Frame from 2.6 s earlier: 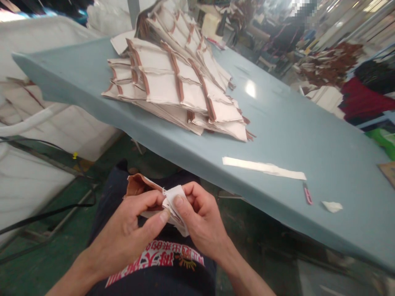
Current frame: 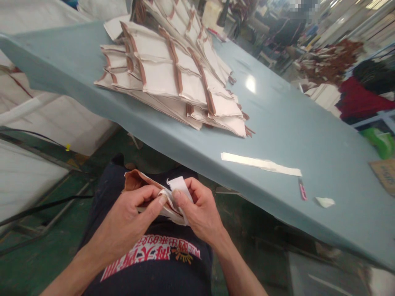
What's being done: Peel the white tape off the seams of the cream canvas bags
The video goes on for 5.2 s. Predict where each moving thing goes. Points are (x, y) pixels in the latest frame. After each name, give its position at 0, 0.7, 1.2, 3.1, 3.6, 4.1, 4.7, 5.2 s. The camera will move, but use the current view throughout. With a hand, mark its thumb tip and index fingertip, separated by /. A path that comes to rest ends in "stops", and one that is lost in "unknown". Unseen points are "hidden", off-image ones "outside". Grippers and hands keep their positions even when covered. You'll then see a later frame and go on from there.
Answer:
cream canvas bag with brown lining: (157, 196) (161, 197) (161, 200) (169, 215) (174, 213) (172, 219) (171, 219) (172, 216)
left hand: (167, 196)/(163, 216) (177, 193)/(176, 215) (174, 202)/(161, 222) unknown
right hand: (172, 190)/(174, 195) (182, 185)/(181, 190) (175, 184)/(175, 194) (178, 195)/(191, 211) (178, 196)/(190, 210) (174, 202)/(190, 212) (174, 203)/(188, 210) (171, 198)/(188, 205)

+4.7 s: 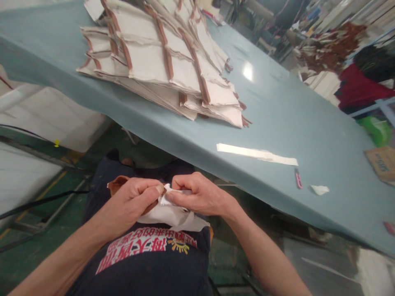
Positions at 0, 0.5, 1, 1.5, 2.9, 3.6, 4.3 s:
cream canvas bag with brown lining: (162, 211) (163, 208) (162, 210) (146, 214) (149, 213) (150, 207) (159, 225)
left hand: (168, 188)/(144, 208) (167, 186)/(148, 205) (158, 200)/(165, 209) (145, 200)/(149, 210) (156, 195)/(151, 211) (151, 188)/(148, 204) unknown
right hand: (165, 195)/(181, 201) (162, 190)/(181, 197) (159, 194)/(177, 203) (149, 190)/(163, 206) (157, 208)/(166, 223) (206, 221)/(206, 220) (134, 226)/(156, 205)

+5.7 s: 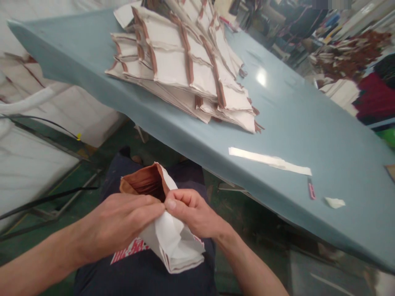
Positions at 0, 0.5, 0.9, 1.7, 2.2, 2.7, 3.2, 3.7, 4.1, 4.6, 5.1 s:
cream canvas bag with brown lining: (168, 224) (168, 225) (171, 229) (186, 201) (187, 198) (179, 189) (180, 198) (187, 210) (186, 212) (182, 209) (176, 204)
left hand: (151, 207)/(160, 217) (161, 214)/(154, 231) (174, 210)/(156, 226) (168, 209)/(170, 217) (172, 198)/(172, 206) (174, 198)/(174, 210) (172, 196)/(167, 212) (184, 201)/(177, 223) (181, 203)/(173, 212) (175, 192)/(167, 209) (166, 187)/(160, 200)
right hand: (157, 208)/(172, 218) (176, 214)/(171, 222) (158, 225)/(191, 224) (203, 183)/(204, 196) (197, 174)/(200, 185) (185, 201)/(186, 195) (166, 205)/(187, 200) (175, 209)/(192, 200) (170, 205)/(187, 197) (161, 201)/(184, 194) (176, 188)/(182, 199)

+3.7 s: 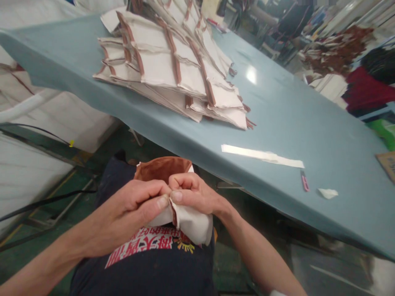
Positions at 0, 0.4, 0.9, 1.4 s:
cream canvas bag with brown lining: (176, 207) (176, 209) (172, 206) (167, 202)
left hand: (172, 198)/(167, 220) (170, 201)/(165, 210) (165, 190)/(158, 208) (156, 186)/(151, 200)
right hand: (161, 205)/(183, 198) (156, 202)/(178, 195) (148, 199)/(174, 192) (165, 186)/(172, 197)

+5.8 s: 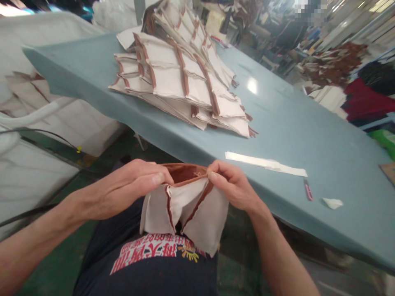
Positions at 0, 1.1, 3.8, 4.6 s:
cream canvas bag with brown lining: (183, 208) (176, 205) (165, 212) (152, 224)
right hand: (203, 173)/(211, 184) (186, 170)/(194, 178) (184, 194)/(185, 199) (168, 185)/(190, 203)

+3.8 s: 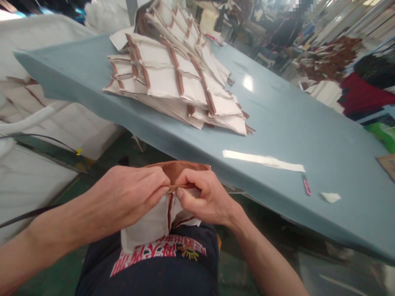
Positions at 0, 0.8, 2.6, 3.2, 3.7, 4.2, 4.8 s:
cream canvas bag with brown lining: (162, 212) (148, 224) (175, 185) (188, 188) (199, 190) (207, 184) (200, 191)
long white tape strip: (264, 160) (264, 160) (264, 160) (264, 160) (264, 160) (266, 153) (265, 149)
right hand: (181, 193)/(182, 198) (163, 185)/(186, 202) (181, 172)/(196, 184) (207, 166)/(210, 161) (224, 155)/(225, 155) (230, 152)/(228, 156) (271, 139)/(264, 144)

